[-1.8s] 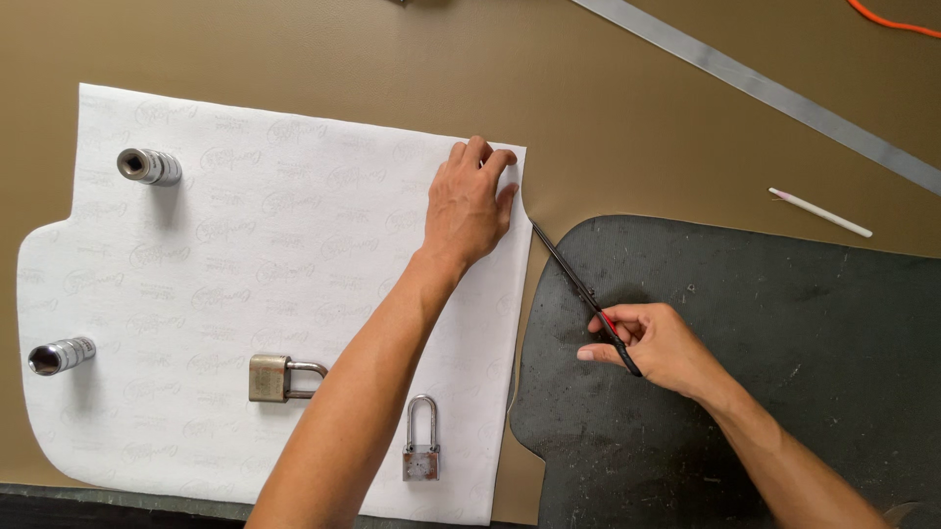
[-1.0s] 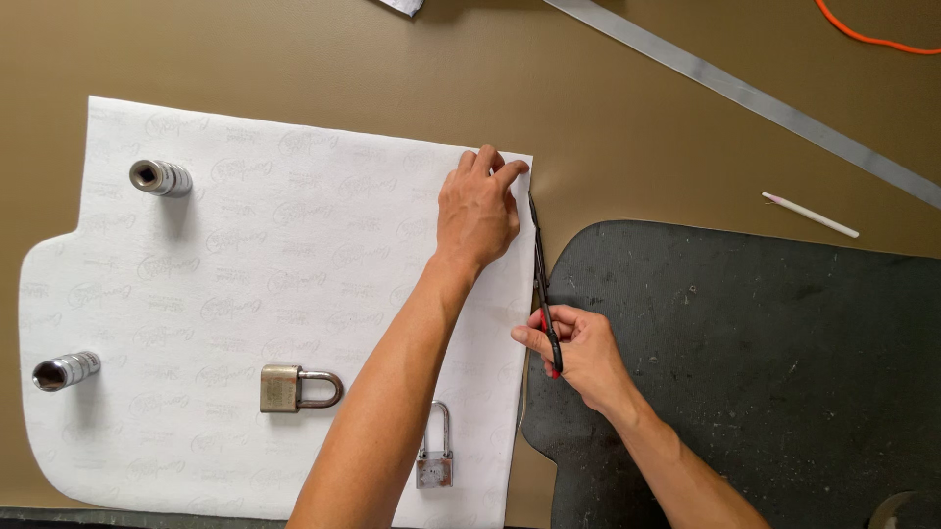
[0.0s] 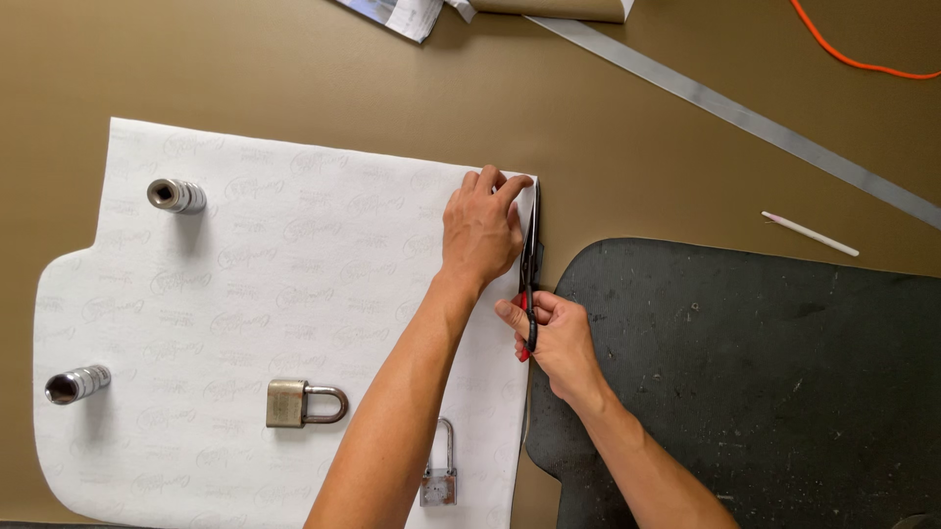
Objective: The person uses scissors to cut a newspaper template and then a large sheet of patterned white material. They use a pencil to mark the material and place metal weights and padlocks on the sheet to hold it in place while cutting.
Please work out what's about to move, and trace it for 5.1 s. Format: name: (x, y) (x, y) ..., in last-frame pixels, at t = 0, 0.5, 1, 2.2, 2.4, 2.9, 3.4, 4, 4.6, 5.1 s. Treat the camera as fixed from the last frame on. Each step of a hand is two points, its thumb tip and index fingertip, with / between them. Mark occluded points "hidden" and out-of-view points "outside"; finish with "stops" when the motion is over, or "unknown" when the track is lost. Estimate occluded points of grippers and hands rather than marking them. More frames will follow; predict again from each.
red and black scissors: (531, 272) (577, 287) (666, 255) (658, 202) (654, 221) (647, 192) (647, 178) (646, 172) (614, 167) (576, 154)
left hand: (510, 207)/(528, 184) (535, 217)/(528, 198) (567, 278)/(550, 273) (524, 223)/(509, 196) (522, 219)/(508, 198) (524, 224)/(511, 206) (531, 221)/(517, 205) (531, 220)/(516, 204) (527, 221)/(510, 208) (530, 217)/(509, 207)
right hand: (501, 304)/(512, 316) (572, 342)/(578, 341) (698, 310)/(680, 284) (694, 224)/(671, 246) (700, 249)/(671, 263) (687, 231)/(661, 220) (689, 226)/(675, 203) (683, 223)/(674, 202) (645, 219)/(637, 197) (604, 210)/(609, 179)

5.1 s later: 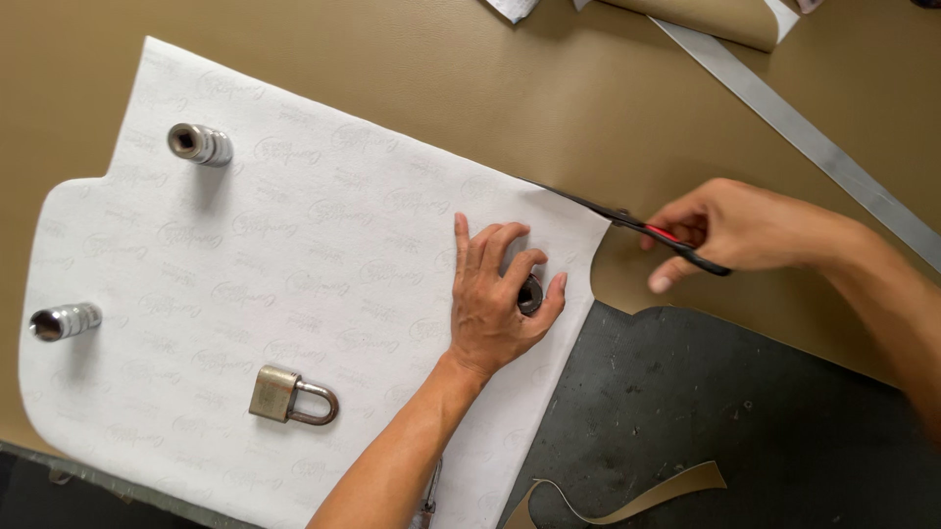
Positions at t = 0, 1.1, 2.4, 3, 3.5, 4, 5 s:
red and black scissors: (629, 222) (522, 201) (389, 148) (347, 149) (320, 137) (273, 126) (266, 106)
left hand: (564, 282)/(544, 266) (376, 201)/(351, 150) (380, 209)/(308, 136) (238, 153)/(175, 127) (266, 161)/(222, 132) (261, 164)/(217, 133) (281, 153)/(236, 124)
right hand: (647, 293)/(657, 255) (528, 267)/(545, 231) (411, 214)/(465, 181) (365, 218)/(401, 193) (343, 204)/(383, 180) (294, 187)/(326, 163) (290, 165)/(329, 139)

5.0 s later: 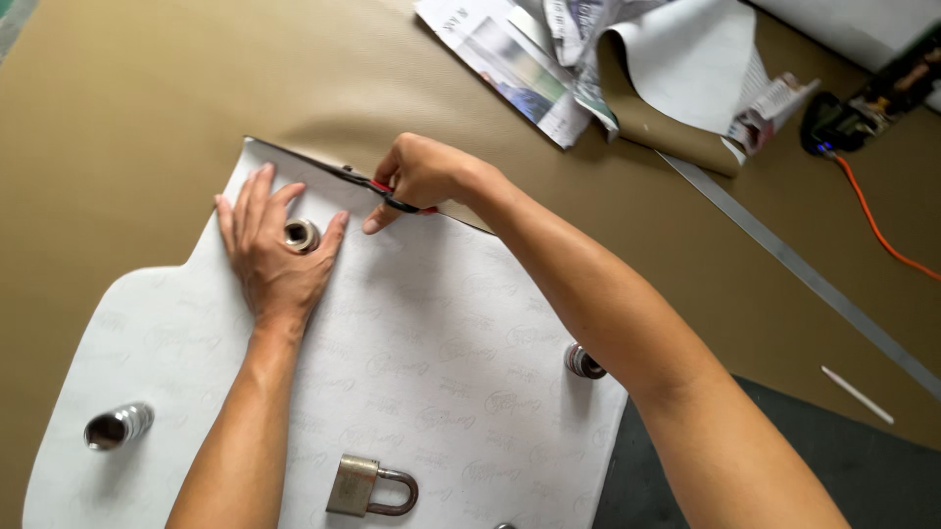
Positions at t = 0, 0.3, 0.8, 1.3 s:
red and black scissors: (350, 176) (347, 167) (388, 185) (397, 187)
left hand: (347, 219)/(303, 188) (342, 209)/(289, 167) (367, 248)/(312, 180) (369, 250)/(314, 182)
right hand: (370, 231)/(399, 210) (379, 226)/(401, 203) (408, 239)/(419, 212) (418, 241)/(430, 220)

